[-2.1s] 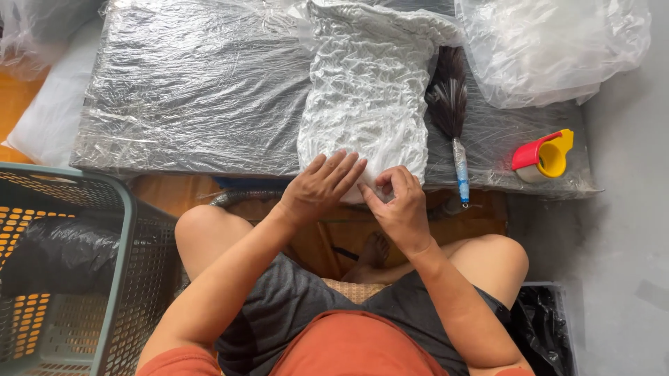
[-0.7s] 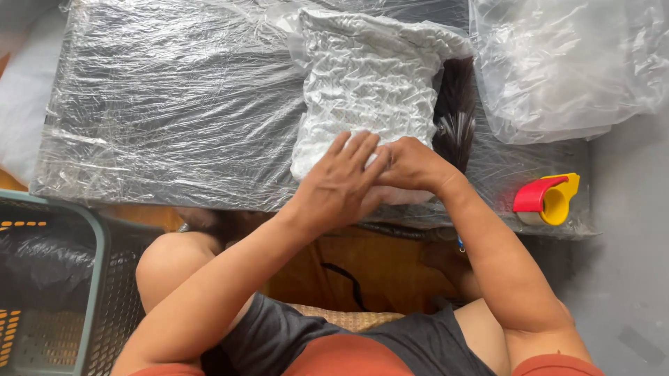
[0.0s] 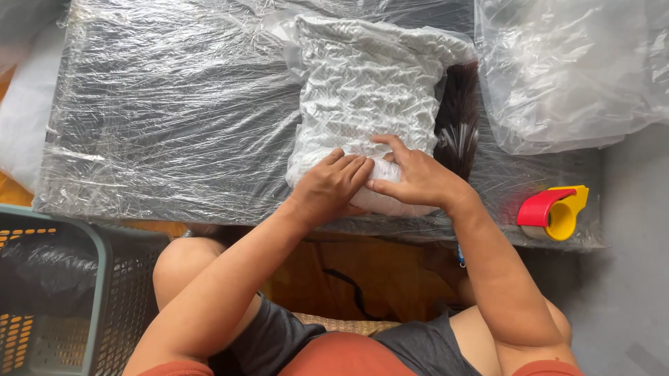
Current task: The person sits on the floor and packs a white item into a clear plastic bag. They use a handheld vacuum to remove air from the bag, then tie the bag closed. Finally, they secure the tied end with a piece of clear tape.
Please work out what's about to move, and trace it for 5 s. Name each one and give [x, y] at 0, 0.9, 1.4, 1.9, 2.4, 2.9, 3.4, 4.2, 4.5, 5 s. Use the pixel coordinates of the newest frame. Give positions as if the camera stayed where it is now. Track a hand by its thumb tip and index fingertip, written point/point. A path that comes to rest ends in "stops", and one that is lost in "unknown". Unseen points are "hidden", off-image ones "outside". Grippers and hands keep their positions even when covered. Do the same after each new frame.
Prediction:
white pillow in clear plastic bag: [366, 117] [371, 104] [373, 110] [372, 151] [365, 163] [367, 144] [370, 134] [370, 137] [370, 129] [375, 119]
left hand: [364, 208]/[369, 162] [378, 175]/[372, 130] [359, 180]/[373, 110] [361, 215]/[374, 160] [358, 236]/[359, 173] [368, 167]/[353, 134] [378, 143]/[349, 111] [372, 115]/[354, 127] [374, 97]/[362, 101] [374, 72]/[357, 83]
right hand: [370, 187]/[373, 140] [371, 173]/[384, 124] [372, 170]/[385, 123] [375, 220]/[391, 162] [371, 229]/[381, 176] [371, 161]/[380, 150] [375, 142]/[372, 143] [379, 111]/[379, 91] [380, 93]/[376, 83] [381, 65]/[379, 83]

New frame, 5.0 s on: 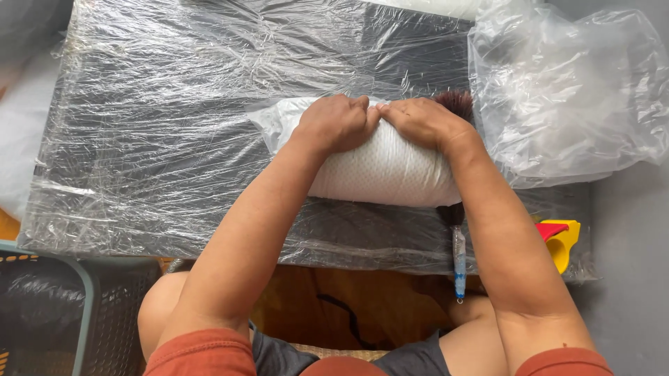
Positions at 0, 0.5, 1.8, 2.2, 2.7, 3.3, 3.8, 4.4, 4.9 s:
white pillow in clear plastic bag: [374, 155] [375, 146] [369, 161] [372, 200] [371, 200] [371, 200] [369, 210] [369, 222] [368, 197]
left hand: [373, 110]/[356, 118] [379, 90]/[365, 100] [374, 127]/[359, 129] [376, 206]/[361, 182] [382, 183]/[376, 151] [401, 193]/[379, 150] [369, 263]/[375, 175] [363, 279]/[379, 209] [358, 247]/[377, 197]
right hand: [381, 105]/[378, 119] [385, 86]/[379, 98] [380, 121]/[384, 124] [375, 212]/[389, 177] [380, 222]/[396, 180] [380, 210]/[395, 177] [381, 235]/[394, 192] [383, 275]/[391, 209] [370, 244]/[388, 200]

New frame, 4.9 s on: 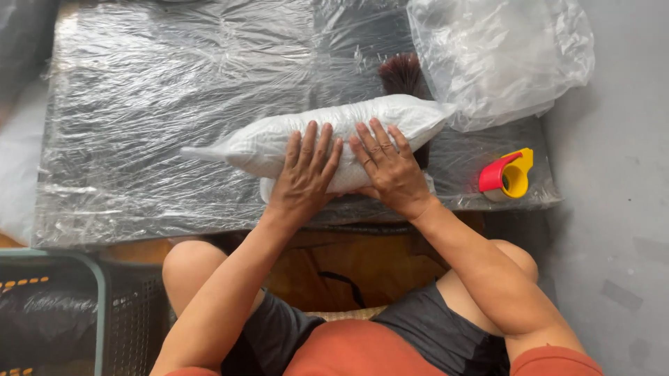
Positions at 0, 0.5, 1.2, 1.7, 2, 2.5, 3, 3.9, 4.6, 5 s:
white pillow in clear plastic bag: [334, 144] [334, 142] [336, 144] [337, 145] [333, 145] [325, 150] [320, 151] [316, 153] [330, 141] [330, 133]
red and yellow tape dispenser: [505, 174] [505, 174] [496, 168] [512, 173] [532, 157] [484, 114] [383, 135] [386, 135] [359, 149] [369, 193]
left hand: [336, 196]/[341, 140] [340, 200]/[356, 151] [332, 199]/[356, 157] [333, 200]/[358, 158] [332, 175]/[355, 156] [336, 172]/[353, 155] [336, 177]/[352, 152] [334, 176]/[341, 151] [347, 175]/[330, 134] [344, 181]/[327, 126]
right hand: [346, 189]/[350, 139] [349, 193]/[354, 137] [480, 148]/[500, 140] [488, 179]/[502, 184] [544, 155]/[532, 158] [516, 114]/[498, 127] [389, 133]/[380, 142] [388, 124]/[385, 129] [344, 159]/[341, 168] [356, 213]/[351, 223]

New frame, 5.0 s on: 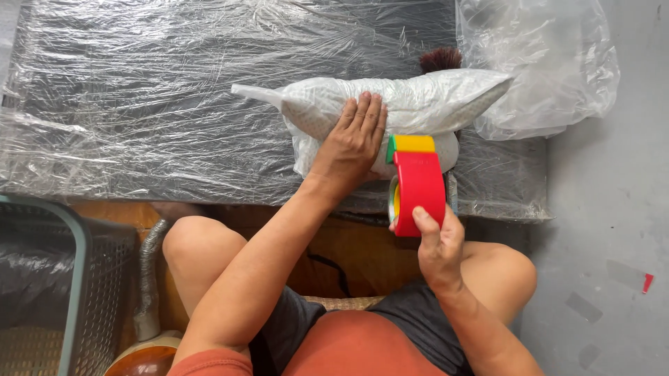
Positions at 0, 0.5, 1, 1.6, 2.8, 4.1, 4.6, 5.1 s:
white pillow in clear plastic bag: [382, 115] [392, 145] [402, 196] [403, 205] [401, 171] [400, 157] stops
red and yellow tape dispenser: [416, 186] [405, 266] [401, 300] [398, 304] [478, 246] [510, 184] stops
left hand: [380, 168]/[385, 107] [387, 168]/[397, 148] [411, 236]/[409, 218] [404, 239]/[405, 230] [406, 225]/[402, 176] [408, 214]/[398, 151] [408, 214]/[397, 153] [405, 220]/[397, 148]
right hand: [418, 206]/[403, 215] [409, 291]/[396, 293] [406, 324]/[392, 332] [400, 325]/[388, 329] [468, 257]/[459, 263] [421, 215]/[402, 212] [405, 157]/[406, 128] [397, 144]/[400, 114]

